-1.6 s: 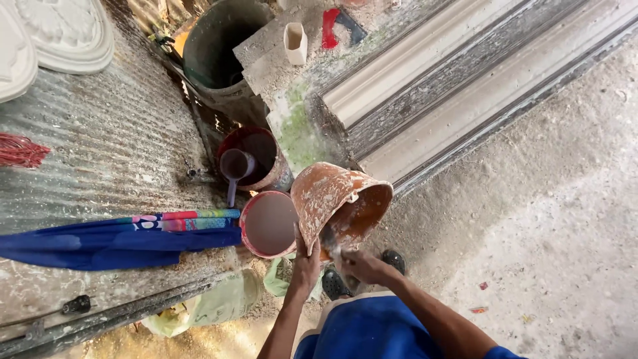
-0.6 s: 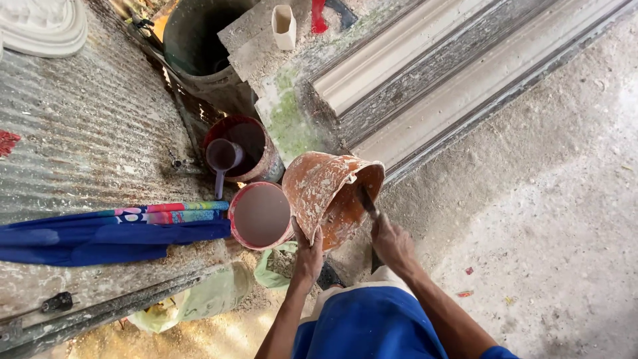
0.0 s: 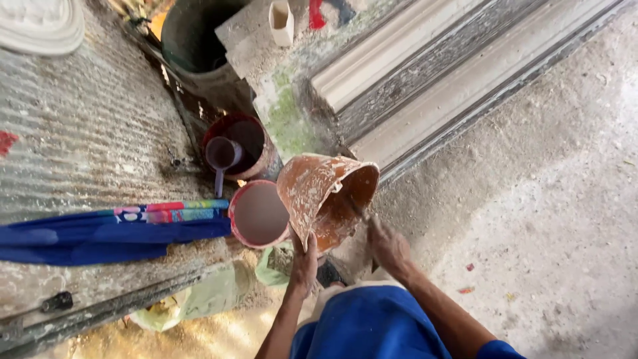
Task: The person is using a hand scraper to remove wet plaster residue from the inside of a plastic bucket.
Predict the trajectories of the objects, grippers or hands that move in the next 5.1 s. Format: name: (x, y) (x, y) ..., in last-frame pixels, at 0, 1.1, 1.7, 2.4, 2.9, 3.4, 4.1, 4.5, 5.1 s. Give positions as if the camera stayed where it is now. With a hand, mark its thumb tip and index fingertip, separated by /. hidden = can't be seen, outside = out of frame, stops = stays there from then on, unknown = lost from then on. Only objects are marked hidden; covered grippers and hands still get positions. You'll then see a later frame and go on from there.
orange plastic bucket: (327, 197) (318, 196) (315, 200) (315, 202) (312, 207) (318, 204) (316, 208) (320, 204) (320, 202)
metal hand scraper: (361, 211) (323, 250) (327, 248) (312, 232) (315, 223) (318, 214) (307, 220) (318, 193) (317, 217)
left hand: (312, 234)/(290, 223) (308, 234)/(300, 231) (310, 238)/(290, 225) (306, 235)/(272, 221) (302, 241)/(269, 229) (294, 239)/(268, 226) (276, 234)/(269, 232) (282, 230)/(282, 236) (281, 221)/(278, 227)
right hand: (364, 234)/(364, 240) (337, 251)/(340, 264) (340, 250)/(349, 261) (319, 243)/(327, 251) (333, 210)/(331, 194) (327, 221)/(328, 205) (311, 228)/(318, 238) (312, 204)/(327, 214) (328, 229)/(340, 244)

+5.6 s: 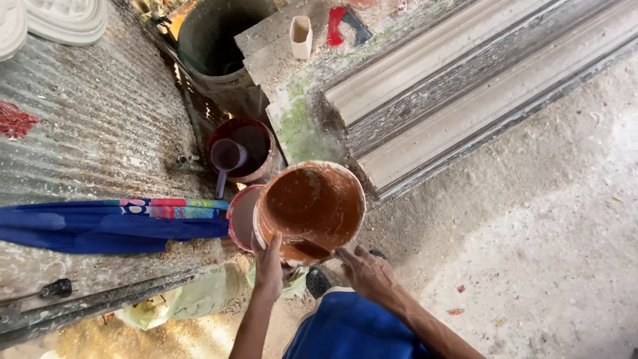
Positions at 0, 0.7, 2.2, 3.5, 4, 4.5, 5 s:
orange plastic bucket: (309, 210) (324, 202) (321, 208) (267, 198) (278, 193) (283, 180) (319, 193)
metal hand scraper: (319, 250) (322, 245) (359, 221) (366, 217) (375, 234) (378, 233) (430, 237)
left hand: (277, 233)/(252, 234) (307, 238)/(286, 225) (307, 234)/(296, 240) (268, 233)/(301, 233) (278, 230)/(308, 234) (284, 222)/(301, 229) (301, 232)/(300, 232)
right hand: (344, 264)/(335, 245) (340, 254)/(339, 261) (358, 251)/(366, 249) (378, 235)/(381, 227) (372, 251)/(374, 258) (378, 266)/(381, 258) (421, 253)/(421, 266)

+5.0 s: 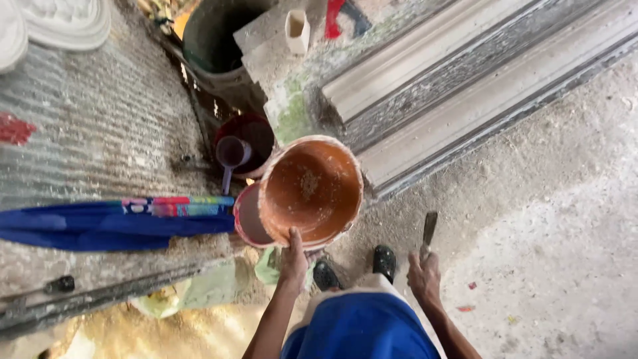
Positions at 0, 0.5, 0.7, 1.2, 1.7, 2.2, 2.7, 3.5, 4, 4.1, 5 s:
orange plastic bucket: (311, 191) (329, 184) (330, 187) (331, 192) (341, 199) (333, 192) (347, 187) (335, 192) (299, 194) (295, 194) (290, 203)
metal hand scraper: (429, 234) (338, 237) (356, 222) (364, 231) (373, 235) (368, 241) (376, 229) (351, 221) (324, 238) (350, 214) (380, 212)
left hand: (291, 231)/(294, 231) (314, 220)/(304, 221) (316, 224)/(311, 227) (319, 227)/(312, 231) (339, 243)/(324, 236) (316, 225)/(310, 242) (320, 237)/(311, 216) (307, 224)/(304, 223) (300, 233)/(312, 234) (310, 233)/(316, 231) (310, 243)/(320, 235)
right hand: (419, 251)/(419, 264) (358, 255)/(362, 253) (353, 250)/(362, 255) (360, 256)/(369, 258) (368, 258)/(379, 261) (372, 256)/(377, 256) (384, 260)/(391, 259) (358, 245)/(369, 246) (342, 260)/(347, 250) (356, 239)/(360, 237) (363, 232)/(357, 237)

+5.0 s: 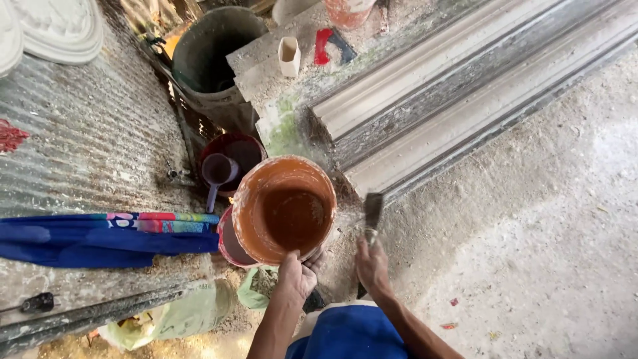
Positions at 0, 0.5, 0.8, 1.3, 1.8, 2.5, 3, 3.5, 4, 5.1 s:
orange plastic bucket: (284, 209) (291, 202) (296, 201) (306, 199) (319, 204) (322, 204) (322, 208) (314, 206) (314, 208) (300, 214)
metal hand scraper: (372, 217) (340, 224) (331, 227) (355, 223) (326, 250) (344, 252) (339, 254) (314, 250) (342, 222) (317, 249)
left hand: (303, 249)/(314, 241) (298, 235)/(318, 240) (289, 239)/(299, 244) (290, 237)/(291, 242) (299, 242)/(280, 232) (302, 245)/(282, 229) (300, 244)/(281, 228) (301, 243)/(282, 239) (299, 234)/(279, 228) (296, 254)/(273, 253)
right hand: (357, 236)/(350, 242) (350, 245)/(355, 245) (351, 253)/(355, 254) (365, 264)/(367, 253) (349, 276)/(344, 265) (354, 277)/(350, 278) (346, 279)/(351, 281) (329, 265)/(335, 265) (340, 250)/(350, 257) (330, 253)/(339, 268)

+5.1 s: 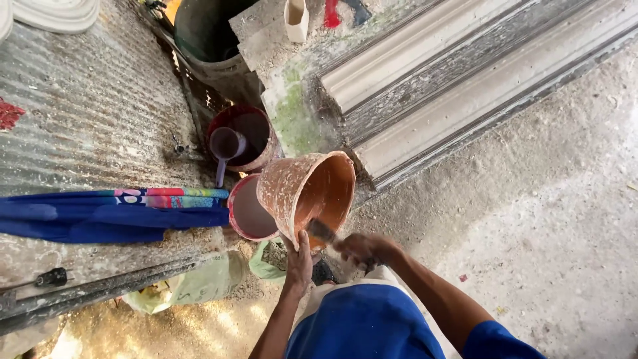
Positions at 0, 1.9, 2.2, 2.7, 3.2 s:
orange plastic bucket: (308, 197) (325, 188) (302, 175) (294, 173) (293, 179)
metal hand scraper: (325, 234) (367, 201) (349, 204) (365, 169) (362, 177)
left hand: (304, 239)/(282, 237) (294, 218)/(306, 233) (288, 214)/(297, 227) (299, 218)/(308, 219) (296, 221)/(303, 222)
right hand: (339, 238)/(348, 254) (365, 237)/(359, 219) (348, 235)/(356, 233) (361, 193)/(352, 191) (357, 199)/(355, 208)

